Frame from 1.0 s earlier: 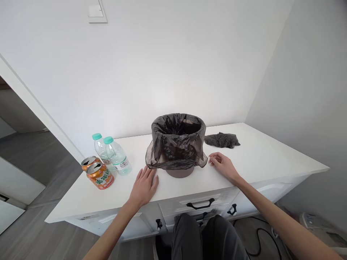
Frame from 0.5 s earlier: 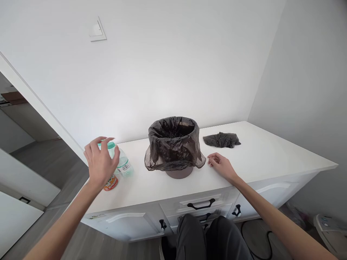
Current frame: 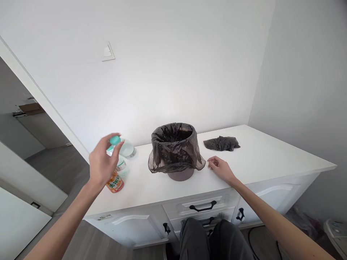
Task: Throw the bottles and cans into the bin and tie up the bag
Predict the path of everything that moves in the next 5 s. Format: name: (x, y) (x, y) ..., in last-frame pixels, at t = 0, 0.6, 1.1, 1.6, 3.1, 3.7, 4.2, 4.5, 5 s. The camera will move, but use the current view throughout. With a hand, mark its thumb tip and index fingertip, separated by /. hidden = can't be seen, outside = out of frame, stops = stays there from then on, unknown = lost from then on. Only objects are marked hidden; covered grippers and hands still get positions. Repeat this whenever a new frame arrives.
clear plastic bottle with teal cap: (123, 147) (166, 133) (169, 135) hidden hidden hidden hidden hidden hidden
clear plastic bottle with teal cap: (120, 166) (120, 166) (120, 166) (120, 166) (151, 129) hidden hidden hidden hidden
orange soda can: (114, 182) (114, 182) (114, 182) (114, 182) (114, 182) (114, 182) (114, 182) (107, 179) (108, 178)
black plastic trash bag: (175, 148) (175, 148) (175, 148) (175, 139) stops
left hand: (125, 145)/(120, 138) (169, 120)/(166, 117) (178, 136)/(175, 134) (155, 128)/(166, 138) (137, 118)/(135, 107) (128, 146)/(128, 138) unknown

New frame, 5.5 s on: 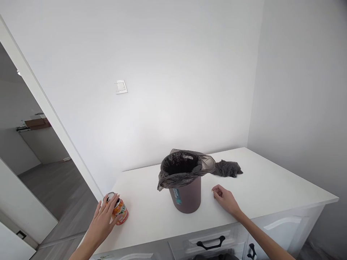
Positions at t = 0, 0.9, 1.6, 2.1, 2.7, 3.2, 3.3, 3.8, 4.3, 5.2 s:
orange soda can: (119, 211) (181, 159) (180, 169) stops
orange soda can: (111, 198) (111, 198) (116, 203) (124, 187) (187, 155) (191, 169) stops
left hand: (119, 211)/(120, 195) (184, 161)/(179, 147) (119, 191)/(114, 184) (123, 190)/(117, 182) (186, 158)/(184, 148) (158, 170)/(159, 165) (152, 186)/(152, 181) (151, 218)/(148, 209) stops
right hand: (215, 192)/(213, 192) (216, 192)/(213, 191) (216, 192)/(214, 191) (215, 193)/(214, 192) (217, 191)/(214, 190) (217, 192)/(214, 192) (217, 193)/(215, 192) (218, 199)/(216, 198) stops

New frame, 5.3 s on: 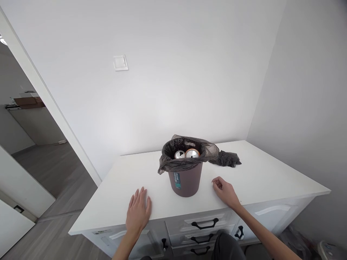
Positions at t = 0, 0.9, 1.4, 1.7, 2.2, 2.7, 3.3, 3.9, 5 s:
black plastic trash bag: (185, 154) (185, 154) (185, 154) (185, 154) (186, 156) (183, 153) (181, 154) (174, 155) (177, 155)
left hand: (149, 199)/(148, 190) (149, 199)/(148, 189) (149, 199)/(148, 189) (149, 199)/(148, 189) (157, 153)/(162, 159) (162, 150)/(158, 148) (155, 143)/(150, 141) (145, 146)/(144, 146) (148, 153)/(142, 148)
right hand: (215, 185)/(214, 184) (215, 184)/(214, 183) (216, 184)/(214, 183) (215, 181)/(213, 181) (216, 140)/(212, 143) (210, 143)/(212, 138) (209, 139)/(211, 135) (197, 140)/(198, 139) (212, 141)/(213, 140)

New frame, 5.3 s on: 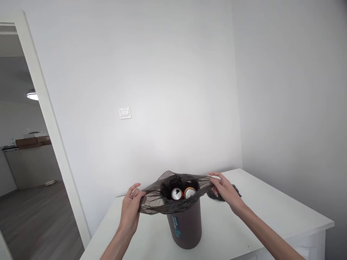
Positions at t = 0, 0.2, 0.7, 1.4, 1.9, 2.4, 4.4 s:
black plastic trash bag: (176, 194) (176, 194) (173, 198) (173, 195) (178, 202) (182, 199) (192, 192)
left hand: (147, 191)/(141, 184) (145, 187)/(137, 181) (142, 195)/(136, 189) (140, 193)/(133, 184) (125, 224)/(125, 226) (159, 197)/(160, 196) (181, 198)/(187, 198)
right hand: (210, 178)/(209, 177) (212, 174)/(209, 176) (208, 174)/(210, 174) (213, 169)/(217, 179) (237, 212)/(230, 215) (207, 205)/(202, 194) (184, 172)/(187, 192)

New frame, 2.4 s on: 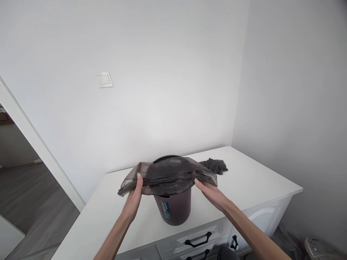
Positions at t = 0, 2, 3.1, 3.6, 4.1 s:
black plastic trash bag: (169, 176) (178, 171) (167, 188) (167, 185) (164, 184)
left hand: (143, 176)/(145, 174) (167, 177)/(173, 177) (166, 167)/(176, 173) (158, 161)/(159, 166) (158, 157)/(158, 165)
right hand: (195, 181)/(189, 171) (171, 149)/(174, 171) (175, 168)/(170, 173) (182, 186)/(175, 181) (180, 192)/(178, 185)

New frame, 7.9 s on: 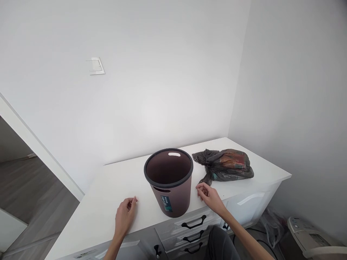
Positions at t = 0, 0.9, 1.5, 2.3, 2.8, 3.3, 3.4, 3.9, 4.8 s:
black plastic trash bag: (203, 157) (203, 157) (202, 156) (190, 167) (202, 186) (191, 195) (188, 194) (172, 186) (184, 195)
left hand: (136, 198)/(137, 204) (137, 197)/(137, 204) (138, 197)/(138, 203) (137, 197)/(138, 204) (136, 196)/(137, 204) (164, 192)/(162, 186) (158, 189)/(160, 192) (137, 179)/(140, 176) (169, 213)/(173, 216)
right hand: (197, 188)/(197, 190) (185, 189)/(181, 185) (195, 168)/(198, 163) (199, 173)/(195, 167) (211, 170)/(206, 163) (200, 176)/(189, 168) (206, 173)/(189, 169) (195, 185)/(196, 192) (200, 178)/(204, 197)

